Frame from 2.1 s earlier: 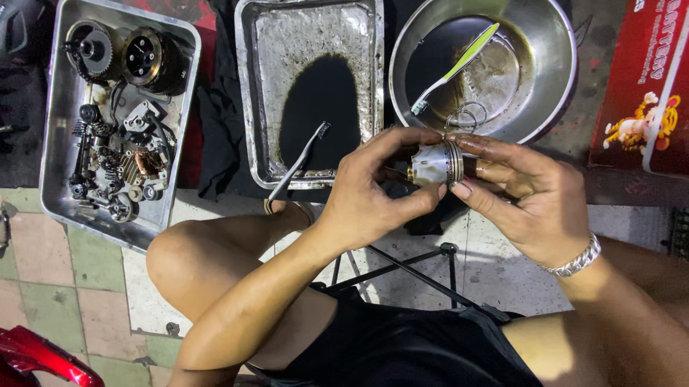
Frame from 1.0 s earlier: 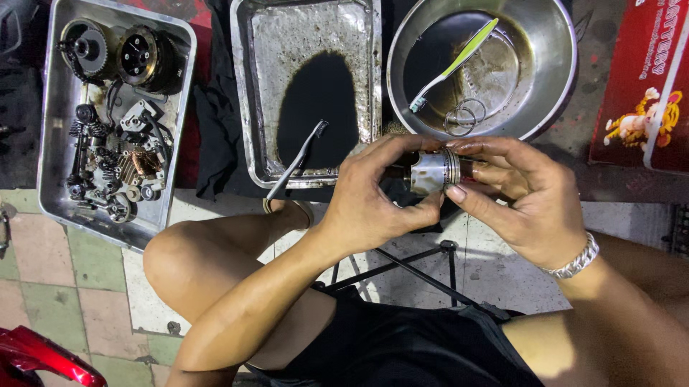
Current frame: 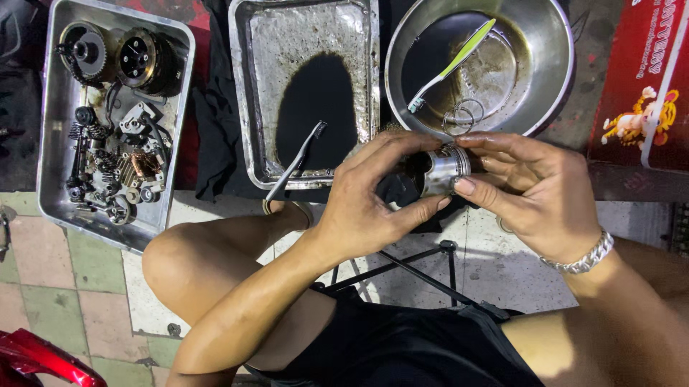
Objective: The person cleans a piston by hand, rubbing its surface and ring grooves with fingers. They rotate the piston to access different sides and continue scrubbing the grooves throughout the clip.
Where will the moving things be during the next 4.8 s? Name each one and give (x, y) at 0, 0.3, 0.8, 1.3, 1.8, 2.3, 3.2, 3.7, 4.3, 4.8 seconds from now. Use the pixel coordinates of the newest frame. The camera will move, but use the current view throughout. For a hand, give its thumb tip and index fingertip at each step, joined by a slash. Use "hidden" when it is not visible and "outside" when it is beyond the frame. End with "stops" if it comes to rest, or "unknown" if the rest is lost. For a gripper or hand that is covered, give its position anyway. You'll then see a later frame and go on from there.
silver metal piston: (444, 171) (447, 170) (448, 165) (448, 164) (452, 167) (458, 168) (457, 173) (452, 174) (461, 169) (460, 168)
left hand: (444, 204)/(434, 145) (445, 205)/(435, 143) (446, 204)/(423, 133) (445, 203)/(429, 140) (446, 203)/(434, 146) (437, 202)/(443, 163) (440, 197)/(438, 145) (436, 192)/(437, 142) (448, 210)/(445, 149) (445, 210)/(439, 145)
right hand: (462, 186)/(463, 140) (470, 189)/(461, 142) (467, 193)/(475, 135) (469, 191)/(484, 129) (477, 187)/(484, 132) (469, 200)/(467, 135) (460, 214)/(470, 144) (455, 212)/(466, 144) (467, 202)/(473, 135) (466, 202)/(469, 135)

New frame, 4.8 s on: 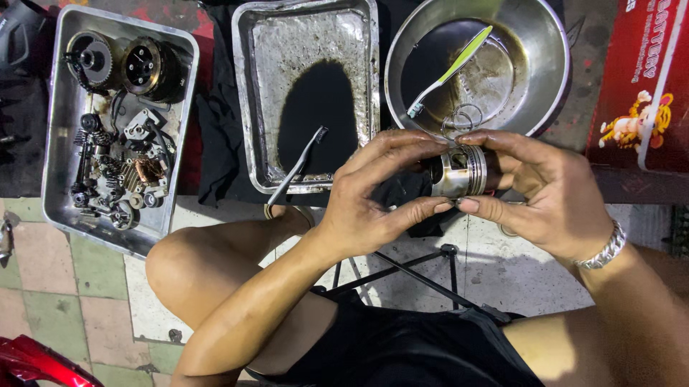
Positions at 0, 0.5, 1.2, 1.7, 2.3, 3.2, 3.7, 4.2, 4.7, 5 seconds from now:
silver metal piston: (460, 171) (463, 175) (459, 172) (445, 178) (442, 182) (446, 172) (446, 175) (445, 163) (460, 169) (458, 171)
left hand: (445, 212)/(438, 149) (445, 217)/(446, 159) (441, 210)/(440, 147) (441, 201)/(437, 156) (444, 207)/(439, 159) (440, 203)/(430, 148) (442, 207)/(429, 149) (448, 198)/(438, 127) (424, 176)/(426, 155) (425, 180)/(422, 165)
right hand: (466, 205)/(469, 139) (472, 202)/(470, 148) (464, 207)/(467, 138) (451, 215)/(457, 147) (451, 219)/(453, 153) (464, 211)/(470, 139) (465, 213)/(467, 144) (469, 193)/(467, 138) (486, 169)/(464, 149) (482, 171)/(459, 151)

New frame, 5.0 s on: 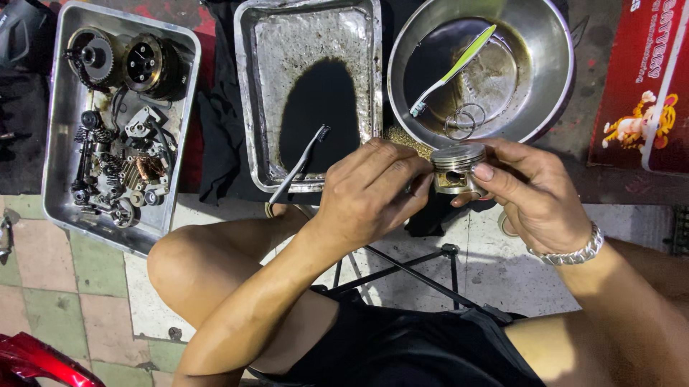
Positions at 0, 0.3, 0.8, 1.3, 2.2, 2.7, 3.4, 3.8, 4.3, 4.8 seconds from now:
silver metal piston: (459, 170) (461, 168) (458, 181) (469, 171) (464, 175) (460, 178) (463, 192) (460, 197) (456, 201) (457, 192)
left hand: (426, 179)/(424, 163) (422, 177)/(418, 160) (422, 180)/(424, 156) (425, 170)/(425, 150) (430, 171)/(437, 154) (430, 171)/(435, 152) (433, 198)/(438, 180) (433, 208)/(438, 188) (433, 212)/(441, 197) (429, 193)/(435, 178)
right hand: (483, 170)/(460, 150) (492, 163)/(458, 157) (482, 173)/(459, 154) (472, 163)/(465, 159) (483, 168)/(460, 149) (473, 178)/(453, 158) (474, 188)/(452, 164) (473, 193)/(446, 176) (461, 197)/(441, 193) (465, 185)/(448, 176)

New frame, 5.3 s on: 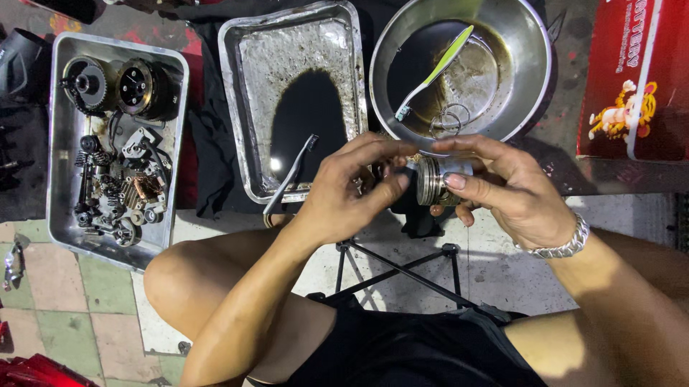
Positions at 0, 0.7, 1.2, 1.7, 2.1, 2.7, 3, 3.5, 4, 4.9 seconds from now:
silver metal piston: (442, 181) (441, 181) (440, 180) (438, 178) (438, 178) (434, 180) (433, 185) (432, 187) (442, 178) (445, 165)
left hand: (403, 186)/(409, 153) (426, 223)/(421, 152) (426, 221)/(422, 148) (422, 209)/(421, 145) (422, 209)/(415, 150) (422, 217)/(417, 152) (422, 222)/(419, 156) (422, 220)/(419, 161) (419, 214)/(417, 150) (388, 161)/(391, 146)
right hand: (458, 183)/(439, 152) (446, 203)/(440, 152) (443, 208)/(439, 151) (438, 210)/(437, 156) (442, 211)/(441, 154) (447, 197)/(439, 150) (448, 199)/(438, 150) (446, 204)/(434, 156) (444, 203)/(432, 157) (447, 189)/(443, 142)

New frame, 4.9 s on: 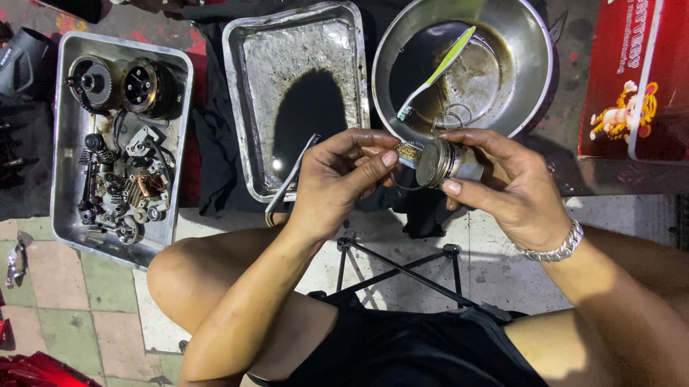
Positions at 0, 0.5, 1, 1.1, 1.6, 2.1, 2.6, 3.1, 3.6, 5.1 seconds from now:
silver metal piston: (448, 164) (432, 175) (432, 184) (431, 184) (435, 189) (436, 194) (441, 183) (437, 192) (437, 183) (448, 171)
left hand: (390, 160)/(394, 145) (402, 167)/(404, 153) (408, 176)/(408, 161) (411, 176)/(411, 158) (412, 179)/(414, 162) (407, 173)/(411, 159) (405, 168)/(413, 156) (404, 175)/(412, 161) (405, 179)/(408, 157) (438, 201)/(423, 171)
right hand: (449, 188)/(446, 141) (448, 197)/(432, 146) (440, 198)/(429, 158) (441, 199)/(429, 158) (440, 214)/(430, 163) (446, 224)/(432, 163) (462, 201)/(439, 152) (455, 207)/(431, 159) (443, 203)/(432, 158) (452, 170)/(452, 143)

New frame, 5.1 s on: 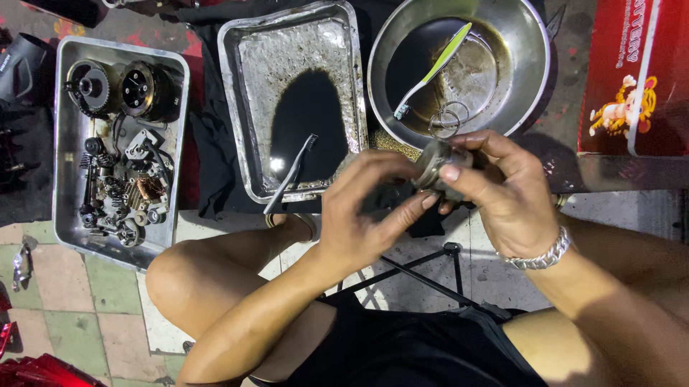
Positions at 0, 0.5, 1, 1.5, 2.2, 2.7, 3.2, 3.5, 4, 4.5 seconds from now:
silver metal piston: (442, 171) (437, 171) (437, 177) (438, 180) (435, 187) (436, 188) (433, 180) stops
left hand: (431, 201)/(416, 172) (419, 205)/(409, 171) (423, 214)/(414, 149) (426, 217)/(417, 152) (426, 225)/(419, 164) (425, 225)/(421, 161) (424, 215)/(414, 160) (419, 214)/(410, 153) stops
right hand: (447, 169)/(447, 142) (436, 199)/(445, 150) (436, 201)/(444, 152) (439, 199)/(435, 156) (448, 200)/(438, 159) (448, 199)/(438, 161) (443, 205)/(433, 155) (440, 210)/(435, 153) stops

